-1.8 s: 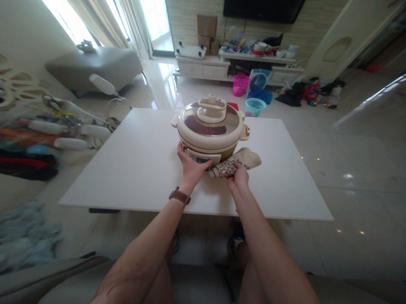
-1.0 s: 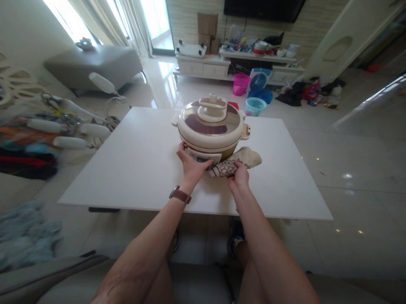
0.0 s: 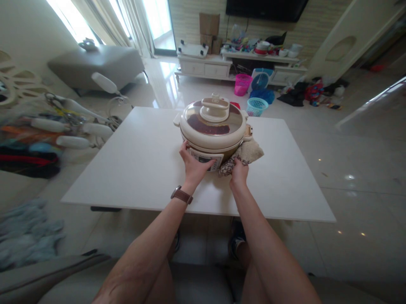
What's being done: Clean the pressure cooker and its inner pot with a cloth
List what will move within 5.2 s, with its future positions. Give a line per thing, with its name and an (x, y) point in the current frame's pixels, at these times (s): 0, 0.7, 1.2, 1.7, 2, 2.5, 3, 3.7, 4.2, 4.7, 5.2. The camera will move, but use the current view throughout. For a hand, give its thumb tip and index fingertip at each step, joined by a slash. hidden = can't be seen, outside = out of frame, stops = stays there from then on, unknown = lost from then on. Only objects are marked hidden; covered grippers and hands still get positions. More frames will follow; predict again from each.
right hand: (235, 158)/(235, 156) (233, 154)/(234, 154) (231, 153)/(234, 153) (231, 154)/(234, 154) (231, 154)/(234, 154) (236, 155)/(236, 155) (231, 158)/(231, 158) (225, 158)/(230, 155) (223, 158)/(229, 156) (238, 154)/(237, 154) (232, 158)/(231, 158)

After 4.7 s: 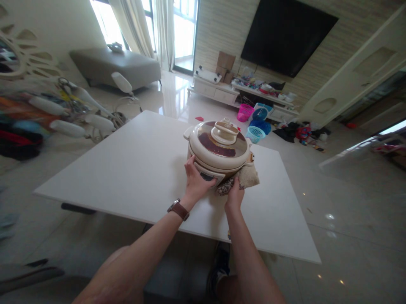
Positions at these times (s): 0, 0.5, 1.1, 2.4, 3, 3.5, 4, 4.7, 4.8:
beige patterned cloth: (242, 178) (239, 181) (240, 180) (240, 180) (239, 179) (239, 180) (237, 181) (242, 167) (240, 162)
left hand: (215, 178)/(196, 156) (214, 179)/(195, 155) (214, 179)/(195, 155) (215, 178)/(196, 155) (214, 179)/(195, 155) (214, 179)/(195, 155) (206, 178)/(196, 156) (197, 172)/(192, 158) (197, 171)/(193, 158)
right hand: (237, 177)/(235, 176) (232, 179)/(229, 179) (231, 179)/(229, 178) (230, 180)/(229, 178) (230, 180)/(229, 178) (230, 180)/(229, 179) (226, 182)/(226, 179) (226, 179)/(232, 170) (227, 179)/(233, 165)

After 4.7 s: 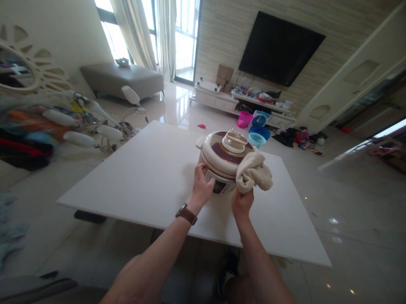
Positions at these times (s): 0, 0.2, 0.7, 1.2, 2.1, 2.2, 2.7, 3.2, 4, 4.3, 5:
beige patterned cloth: (252, 173) (250, 169) (246, 158) (252, 183) (240, 191) (240, 191) (247, 188) (244, 190) (242, 191) (248, 188) (239, 192)
left hand: (211, 179)/(207, 166) (211, 178)/(207, 166) (206, 176)/(203, 165) (203, 171)/(199, 166) (202, 171)/(203, 164) (202, 170)/(203, 164) (204, 171)/(205, 164) (203, 172)/(205, 164) (204, 172)/(205, 164) (204, 172)/(205, 164) (212, 178)/(202, 163)
right hand: (239, 185)/(242, 176) (239, 185)/(244, 172) (237, 177)/(238, 160) (242, 184)/(241, 183) (235, 188)/(234, 187) (238, 188)/(237, 186) (248, 186)/(247, 185) (246, 186)/(243, 184) (242, 188)/(241, 186) (249, 185)/(248, 183) (239, 188)/(239, 187)

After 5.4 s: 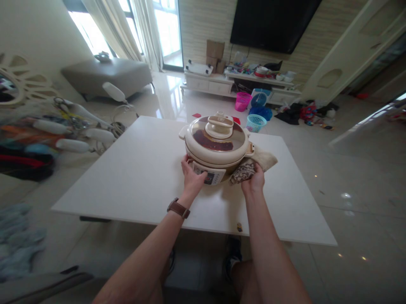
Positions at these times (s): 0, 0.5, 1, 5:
beige patterned cloth: (252, 165) (252, 165) (244, 185) hidden
left hand: (204, 173)/(189, 154) (202, 177)/(187, 154) (184, 168)/(177, 156) (185, 157)/(187, 153)
right hand: (255, 163)/(254, 158) (255, 164)/(252, 156) (251, 181)/(249, 174) unknown

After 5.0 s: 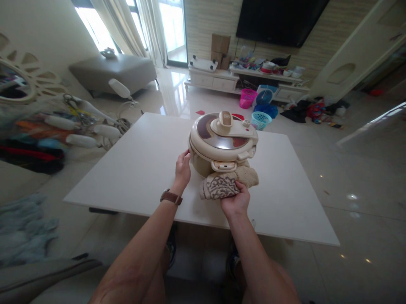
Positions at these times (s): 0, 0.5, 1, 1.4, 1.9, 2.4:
left hand: (188, 153)/(191, 150) (185, 154)/(188, 149) (186, 153)/(190, 149) (183, 153)/(189, 149) (188, 156)/(190, 154) (206, 180)/(223, 182)

